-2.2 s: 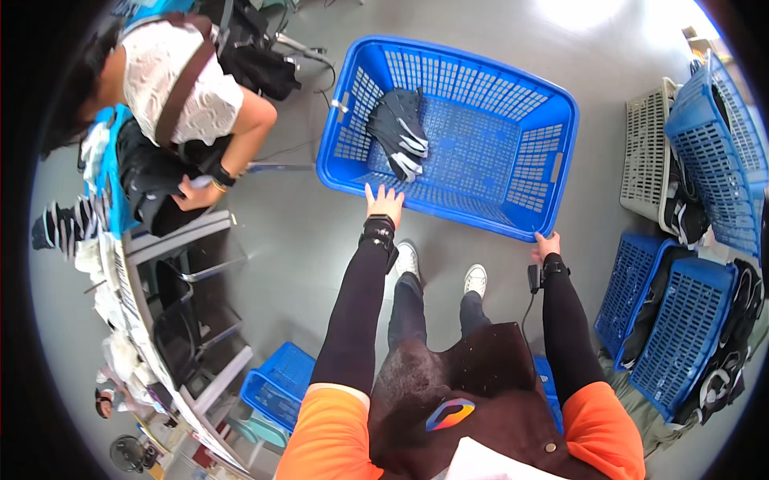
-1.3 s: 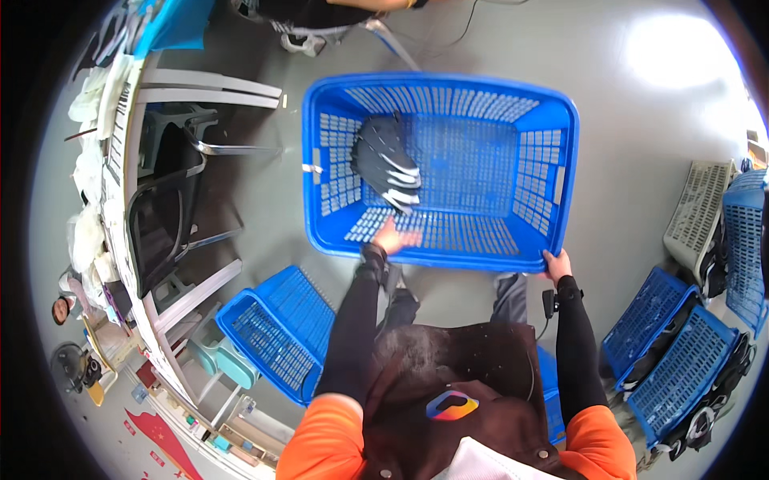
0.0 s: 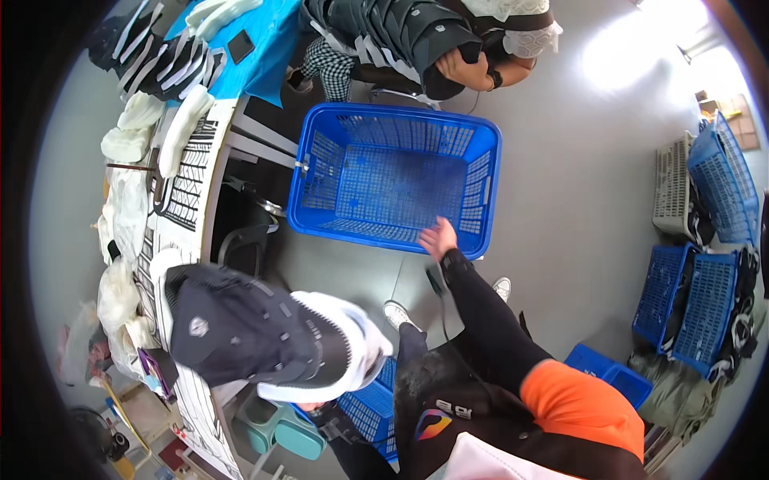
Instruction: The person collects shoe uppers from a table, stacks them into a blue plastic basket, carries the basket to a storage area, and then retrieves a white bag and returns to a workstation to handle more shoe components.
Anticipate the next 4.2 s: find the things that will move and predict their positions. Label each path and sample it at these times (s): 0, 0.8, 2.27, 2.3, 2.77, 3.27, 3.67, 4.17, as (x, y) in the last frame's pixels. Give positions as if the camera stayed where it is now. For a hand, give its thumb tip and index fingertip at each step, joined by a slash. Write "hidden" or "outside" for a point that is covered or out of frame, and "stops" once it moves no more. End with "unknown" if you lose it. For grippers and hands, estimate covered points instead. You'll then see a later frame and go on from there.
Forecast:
short stack of black shoe uppers: (270, 336) (154, 268) (173, 253) stops
long stack of black shoe uppers: (394, 34) (394, 34) (371, 124) (373, 131) (399, 158) (401, 158) (360, 191) (360, 191)
left hand: (318, 375)/(305, 364) (117, 291)/(122, 293) (316, 134)/(309, 143) (321, 139)/(314, 148) (355, 156)/(348, 165) (347, 178)/(346, 177) (141, 124)/(149, 127) (92, 107)/(109, 104)
right hand: (436, 215)/(426, 219) (452, 230)/(449, 235) (445, 144)/(446, 148) (444, 149)/(445, 152) (443, 167)/(446, 171) (440, 172)/(454, 176) (236, 79)/(256, 77) unknown

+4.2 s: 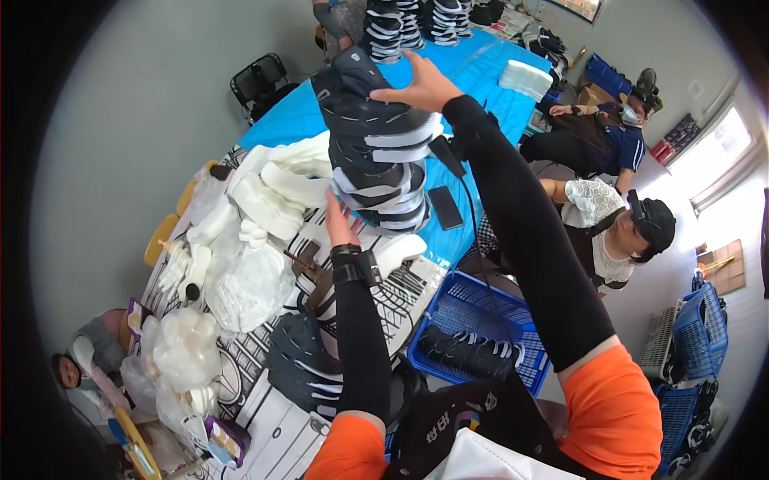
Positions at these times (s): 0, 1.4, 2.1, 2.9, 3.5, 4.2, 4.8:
long stack of black shoe uppers: (376, 144) (433, 137) (552, 328) (487, 327) stops
left hand: (333, 193)/(339, 197) (363, 156)/(368, 151) (521, 304)/(516, 303) (499, 334)/(492, 328) (492, 365)/(493, 352) (601, 405)/(599, 394) (572, 453)/(572, 440)
right hand: (383, 101)/(417, 55) (486, 136)/(486, 125) (579, 348)/(574, 345) (535, 307)/(525, 310) (674, 185)/(664, 220) (743, 345)/(722, 364) (674, 400)/(649, 424)

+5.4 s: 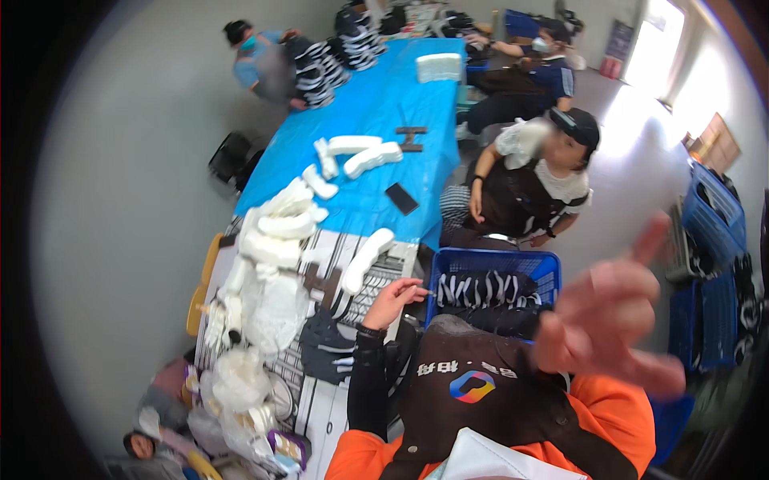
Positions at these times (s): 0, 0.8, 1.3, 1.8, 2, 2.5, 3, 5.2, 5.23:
long stack of black shoe uppers: (309, 72) (309, 72) (309, 72) (309, 72) (309, 72) (332, 174) (350, 164) (480, 286) (480, 286)
left hand: (413, 287)/(420, 282) (405, 254)/(413, 252) (409, 247)/(417, 244) (386, 235)/(394, 234) (372, 231)/(380, 231) (318, 216)/(324, 223) (337, 206)/(337, 218) (482, 274)/(474, 271) (485, 283)/(479, 284)
right hand: (542, 295)/(579, 287) (456, 205)/(452, 161) (425, 196)/(439, 177) (503, 173)/(489, 215) (459, 140)/(475, 174) (293, 150)/(306, 118) (331, 136)/(334, 118) (528, 271)/(535, 271) (532, 278)/(537, 281)

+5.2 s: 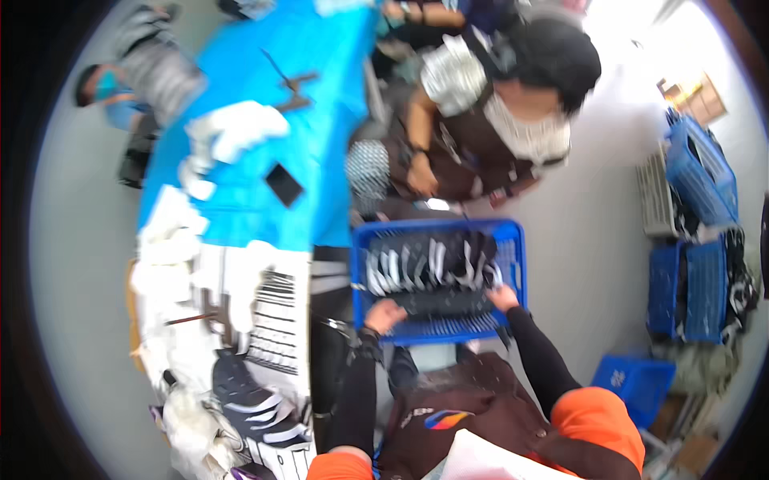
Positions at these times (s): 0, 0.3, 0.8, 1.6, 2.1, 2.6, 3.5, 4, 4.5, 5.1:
long stack of black shoe uppers: (156, 66) (156, 66) (156, 66) (162, 181) (420, 314) (469, 276) (460, 298) (447, 289) (452, 296) (452, 296)
left hand: (404, 314)/(398, 310) (322, 408)/(317, 383) unknown
right hand: (484, 292)/(493, 290) (504, 360)/(508, 358) (177, 223)/(190, 219) (183, 183)/(191, 159) (525, 341)/(518, 307) (515, 240)/(518, 240) (502, 266)/(512, 273) (487, 275)/(503, 272) (313, 319)/(331, 277) (93, 212)/(98, 179)

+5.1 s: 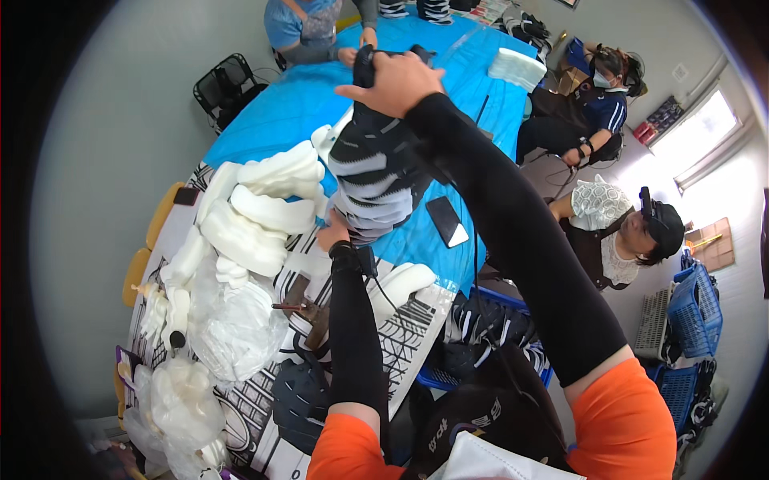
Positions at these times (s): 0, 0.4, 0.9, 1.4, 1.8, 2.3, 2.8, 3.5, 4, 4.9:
long stack of black shoe uppers: (379, 156) (451, 178) (580, 302) (522, 314) (518, 309) (505, 312) stops
long stack of black shoe uppers: hidden hidden hidden hidden hidden hidden hidden (394, 112) (455, 114) (615, 366)
left hand: (336, 208)/(327, 232) (356, 204)/(364, 202) (521, 306)/(510, 289) (513, 320)/(506, 309) (529, 314)/(532, 291) (568, 385)/(543, 364) (368, 269)/(218, 259) (325, 82)/(299, 80) (307, 113)/(315, 106) (552, 348)/(547, 342)
right hand: (345, 94)/(383, 67) (519, 172)/(527, 147) (653, 354)/(665, 328) (569, 329)/(572, 325) (548, 315)/(564, 306) (586, 370)/(589, 360) (555, 211)/(551, 179) (435, 160)/(424, 176) (440, 186)/(444, 173) (624, 376)/(626, 370)

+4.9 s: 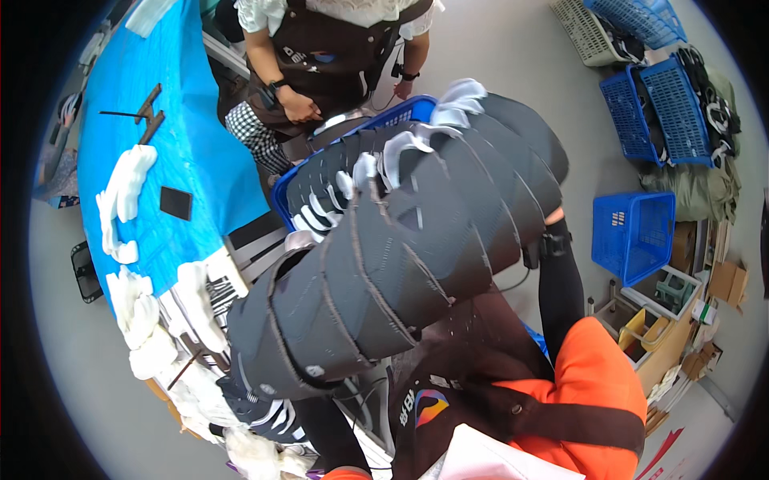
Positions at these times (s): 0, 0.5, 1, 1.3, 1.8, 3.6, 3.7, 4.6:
long stack of black shoe uppers: (402, 246) (400, 210) (388, 205) (389, 240) (399, 274) stops
left hand: (262, 313)/(275, 290) (332, 237)/(339, 234) (370, 225)/(330, 235) (374, 269)/(333, 277) (302, 451)/(277, 440) (364, 448)/(344, 463) (365, 450)/(346, 464) (374, 461)/(349, 469)
right hand: (524, 181)/(522, 164) (441, 170)/(443, 166) (406, 220)/(406, 186) (419, 260)/(418, 222) (339, 387)/(328, 360) (556, 350)/(558, 334) (551, 365)/(555, 349) outside

